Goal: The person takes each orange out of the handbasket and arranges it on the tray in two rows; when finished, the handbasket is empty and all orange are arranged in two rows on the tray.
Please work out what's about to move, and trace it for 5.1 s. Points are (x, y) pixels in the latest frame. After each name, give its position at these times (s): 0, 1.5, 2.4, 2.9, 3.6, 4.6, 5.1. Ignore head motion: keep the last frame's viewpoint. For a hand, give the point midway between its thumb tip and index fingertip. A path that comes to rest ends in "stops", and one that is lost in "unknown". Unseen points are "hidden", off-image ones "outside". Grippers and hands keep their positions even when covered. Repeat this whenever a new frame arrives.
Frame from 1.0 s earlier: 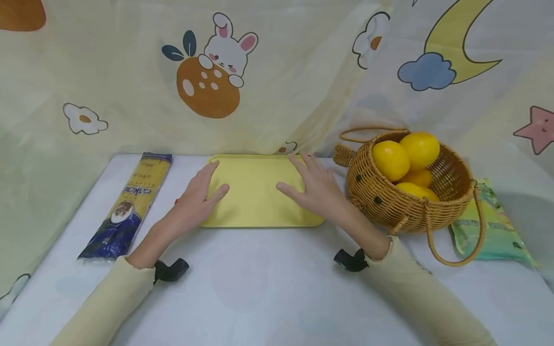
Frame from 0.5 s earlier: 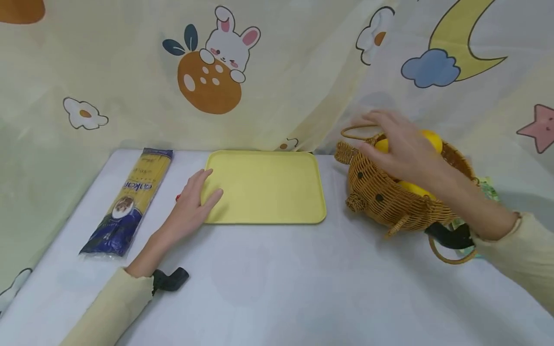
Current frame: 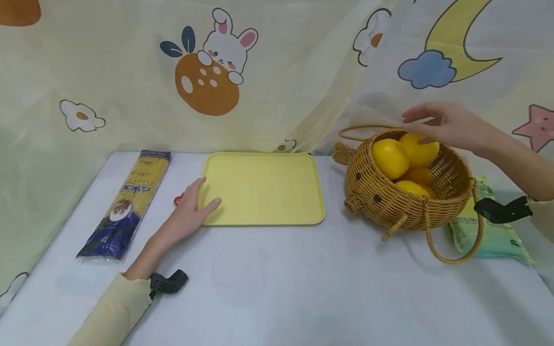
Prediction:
orange: (390, 158) (386, 158) (369, 139) (256, 152) (215, 155) stops
right hand: (406, 124) (381, 156) (369, 120) (254, 143) (211, 150) (255, 188) (337, 206)

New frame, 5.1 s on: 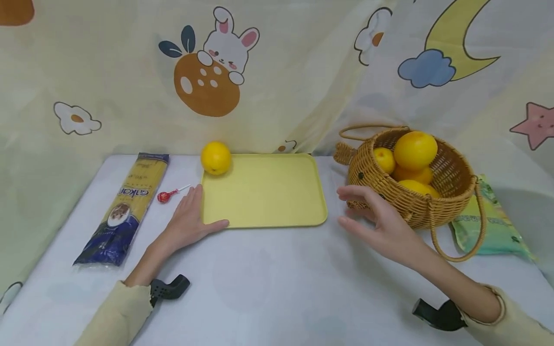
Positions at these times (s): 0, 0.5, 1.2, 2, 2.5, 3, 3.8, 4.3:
orange: (415, 150) (415, 150) (415, 150) (413, 162) (410, 165) (388, 118) (247, 149) (240, 155)
right hand: (342, 206) (343, 223) (392, 154) (404, 149) (396, 163) (381, 109) (240, 148) (234, 155)

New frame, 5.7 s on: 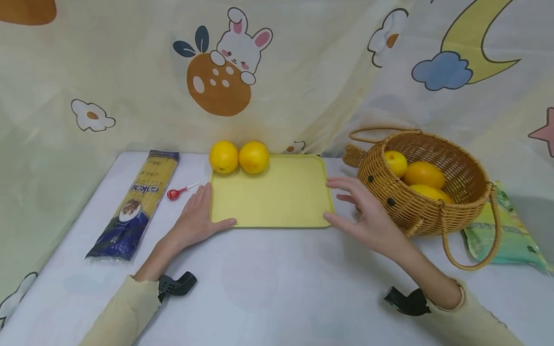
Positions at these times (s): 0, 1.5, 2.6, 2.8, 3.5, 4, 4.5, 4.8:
orange: (395, 164) (395, 164) (397, 163) (397, 163) (398, 161) (399, 161) (412, 154) (423, 136)
right hand: (329, 202) (395, 152) (400, 154) (400, 154) (402, 153) (399, 155) (412, 145) (426, 126)

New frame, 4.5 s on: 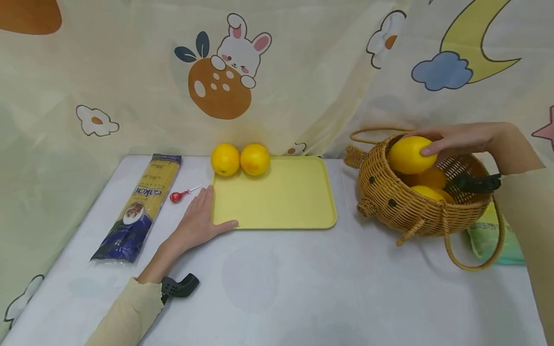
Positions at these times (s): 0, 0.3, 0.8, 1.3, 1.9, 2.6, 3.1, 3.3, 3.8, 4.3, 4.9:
orange: (412, 155) (422, 137) (377, 161) (314, 170) (287, 155) (284, 160) stops
right hand: (413, 146) (426, 126) (386, 152) (318, 160) (287, 148) (283, 154) (290, 164) (314, 187) (358, 200) (361, 202) (411, 140)

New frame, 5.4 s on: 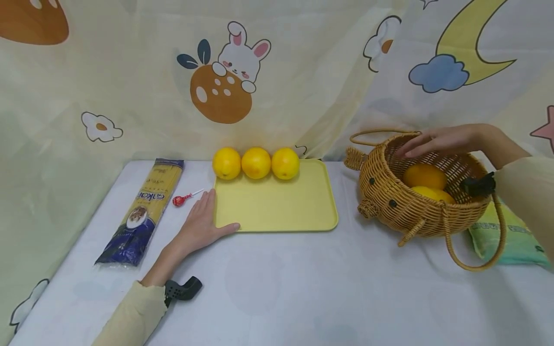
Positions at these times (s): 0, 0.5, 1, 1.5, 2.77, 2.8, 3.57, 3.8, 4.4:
orange: (425, 178) (425, 178) (427, 179) (421, 175) (387, 159) (383, 159) (318, 153) (311, 140) (308, 136)
right hand: (407, 156) (405, 171) (406, 178) (406, 177) (395, 146) (392, 147) (325, 145) (320, 129) (309, 119)

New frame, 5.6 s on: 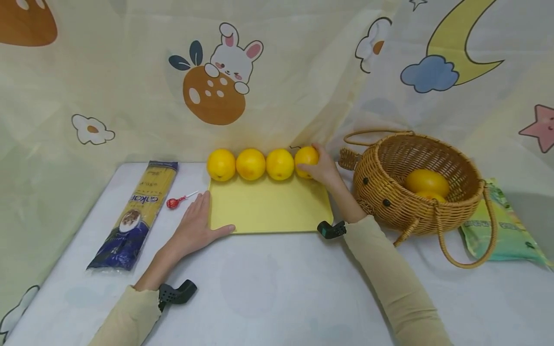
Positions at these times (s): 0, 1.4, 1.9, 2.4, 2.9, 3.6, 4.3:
orange: (427, 184) (427, 184) (427, 184) (427, 184) (427, 184) (427, 184) (414, 183)
right hand: (309, 152) (362, 211) (378, 206) (407, 141) (399, 151) (404, 173) (400, 182)

